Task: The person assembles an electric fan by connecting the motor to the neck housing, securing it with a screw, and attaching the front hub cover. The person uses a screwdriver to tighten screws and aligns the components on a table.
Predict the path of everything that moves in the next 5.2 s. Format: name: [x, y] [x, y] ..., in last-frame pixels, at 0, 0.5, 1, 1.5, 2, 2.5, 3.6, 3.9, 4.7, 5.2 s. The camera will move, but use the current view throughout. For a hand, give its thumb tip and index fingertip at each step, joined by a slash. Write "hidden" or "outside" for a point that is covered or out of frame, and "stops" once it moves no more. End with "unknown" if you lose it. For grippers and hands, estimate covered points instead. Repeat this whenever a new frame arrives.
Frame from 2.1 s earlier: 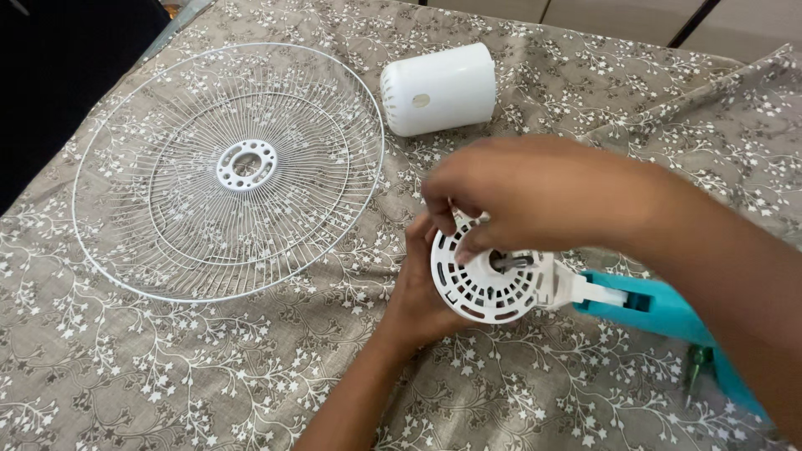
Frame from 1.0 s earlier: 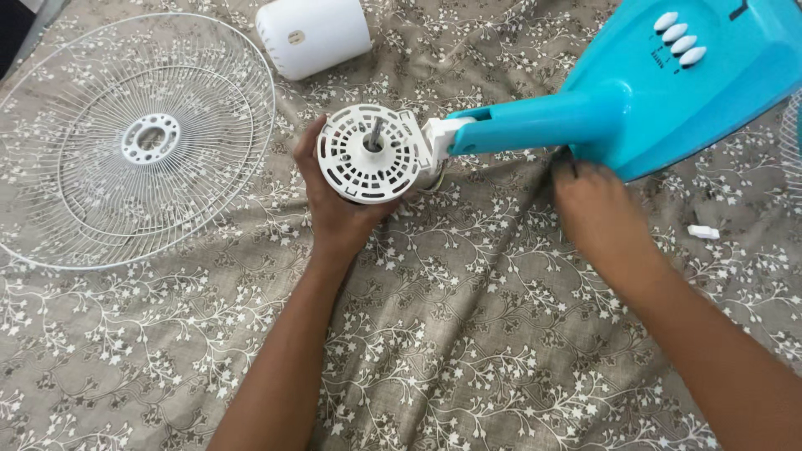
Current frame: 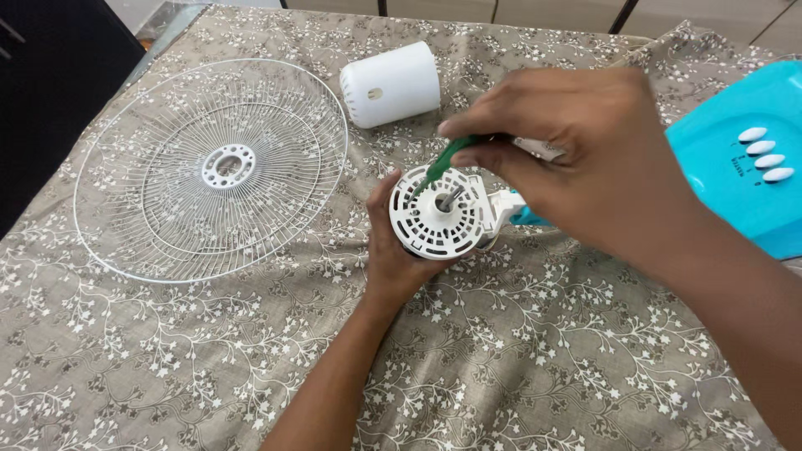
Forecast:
green screwdriver: [446, 158] [434, 172] [442, 172] [424, 178] [428, 166] [429, 174] [420, 169] [421, 161] [425, 179] [438, 147]
right hand: [468, 157]/[457, 130] [449, 174]/[439, 151] [423, 194]/[464, 168] [414, 167]/[428, 140] [416, 185]/[452, 157] [413, 164]/[427, 142] [411, 164]/[430, 144] [429, 171]/[422, 142] [410, 162]/[466, 152] [436, 161]/[442, 132]

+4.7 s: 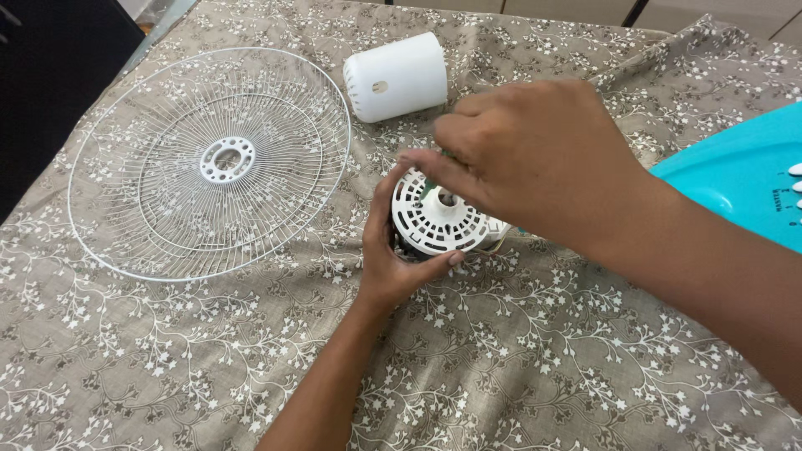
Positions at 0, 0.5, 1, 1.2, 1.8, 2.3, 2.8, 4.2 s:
green screwdriver: [431, 183] [446, 150] [440, 165] [442, 167] [439, 173] [442, 162] [440, 173] [436, 175]
right hand: [416, 165]/[476, 156] [444, 164]/[451, 134] [449, 158]/[455, 134] [456, 160]/[459, 133] [425, 166]/[477, 147] [426, 142]/[449, 129] [452, 165]/[465, 143] [431, 159]/[479, 154]

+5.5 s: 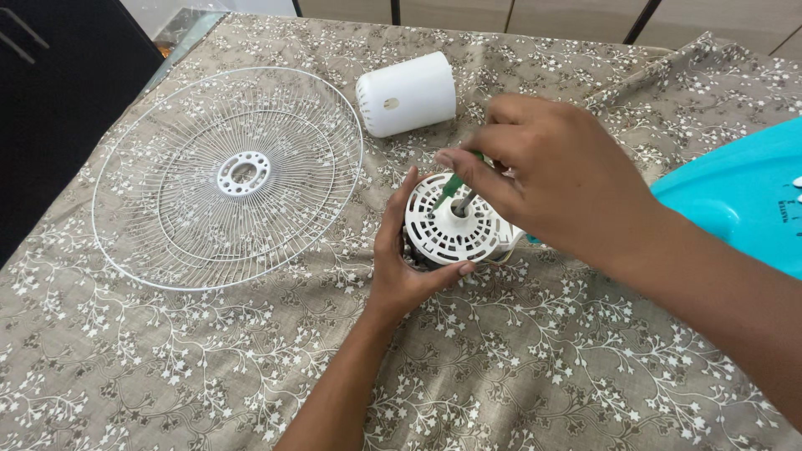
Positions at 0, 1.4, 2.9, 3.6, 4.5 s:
green screwdriver: [454, 183] [457, 182] [451, 190] [453, 180] [588, 239]
right hand: [448, 168]/[475, 159] [469, 172]/[471, 150] [440, 179]/[494, 167] [466, 187]/[455, 158] [606, 183]/[573, 165]

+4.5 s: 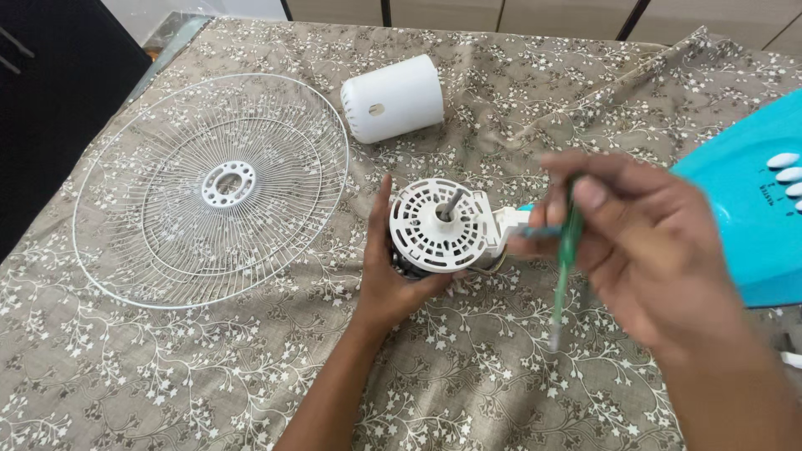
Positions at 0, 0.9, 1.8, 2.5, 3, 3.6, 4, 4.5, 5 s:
green screwdriver: [568, 251] [510, 288] hidden [425, 178] [423, 166] [423, 171] [423, 171] stops
left hand: [465, 279]/[384, 175] [466, 284]/[395, 178] [462, 296]/[399, 186] [464, 296]/[397, 189] [453, 291]/[401, 186] [452, 297]/[402, 190] [456, 288]/[401, 192] [458, 288]/[400, 190] [462, 280]/[396, 190]
right hand: [585, 193]/[551, 175] [473, 273]/[462, 255] [455, 229]/[454, 194] [417, 226]/[407, 182] [414, 225]/[409, 190] [414, 230]/[408, 196] [412, 228]/[410, 195] [408, 225]/[404, 194] [409, 224]/[395, 193]

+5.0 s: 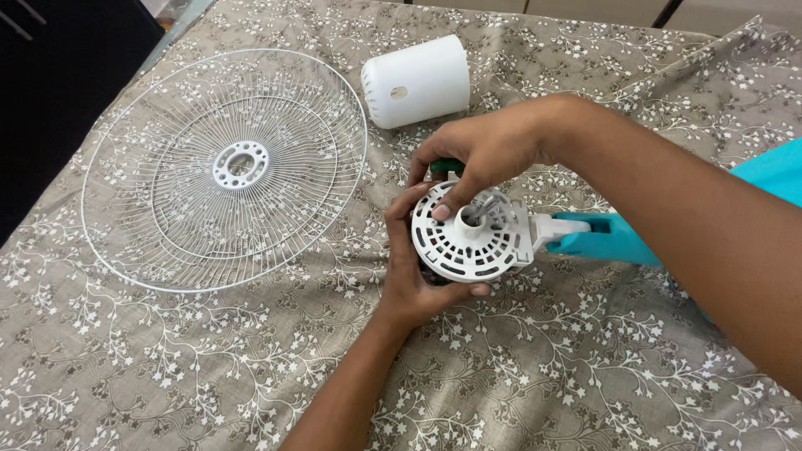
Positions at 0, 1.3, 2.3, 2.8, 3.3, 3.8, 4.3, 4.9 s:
fan body with white motor head and teal stand: [467, 233] [467, 230] [464, 233] [463, 233] [448, 227] [455, 221] [455, 224] [458, 234]
green screwdriver: [445, 165] [435, 169] [436, 172] [493, 91] [741, 384] outside outside [620, 336]
left hand: [490, 288]/[422, 185] [487, 284]/[421, 184] [479, 285]/[423, 184] [481, 286]/[426, 186] [469, 279]/[409, 182] [475, 271]/[415, 184] [477, 271]/[417, 182] [477, 285]/[420, 186]
right hand: [435, 225]/[419, 188] [438, 227]/[432, 180] [435, 227]/[423, 184] [465, 110]/[449, 93] [701, 367]/[690, 357] outside outside [561, 310]/[559, 290]

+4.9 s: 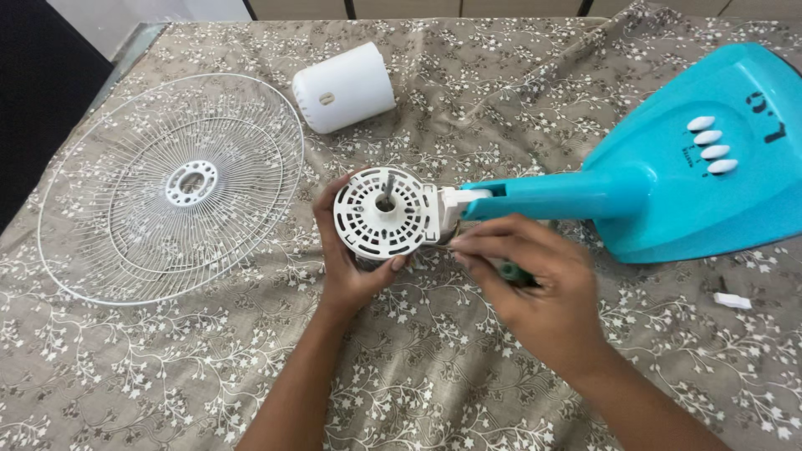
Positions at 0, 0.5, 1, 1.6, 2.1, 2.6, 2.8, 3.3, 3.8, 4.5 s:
green screwdriver: [513, 272] [411, 239] [414, 237] [418, 234] [416, 235] [443, 202] [451, 183] [418, 186] [411, 188] [399, 184]
small metal screw: [451, 249] hidden hidden hidden [384, 227] stops
right hand: [466, 260]/[459, 242] [421, 237]/[394, 218] [412, 239]/[393, 217] [396, 241]/[392, 225] [395, 238]/[390, 221] [419, 219]/[397, 194] [431, 201]/[422, 152] [425, 190]/[418, 149] [426, 191]/[404, 155] [384, 198]/[400, 163]

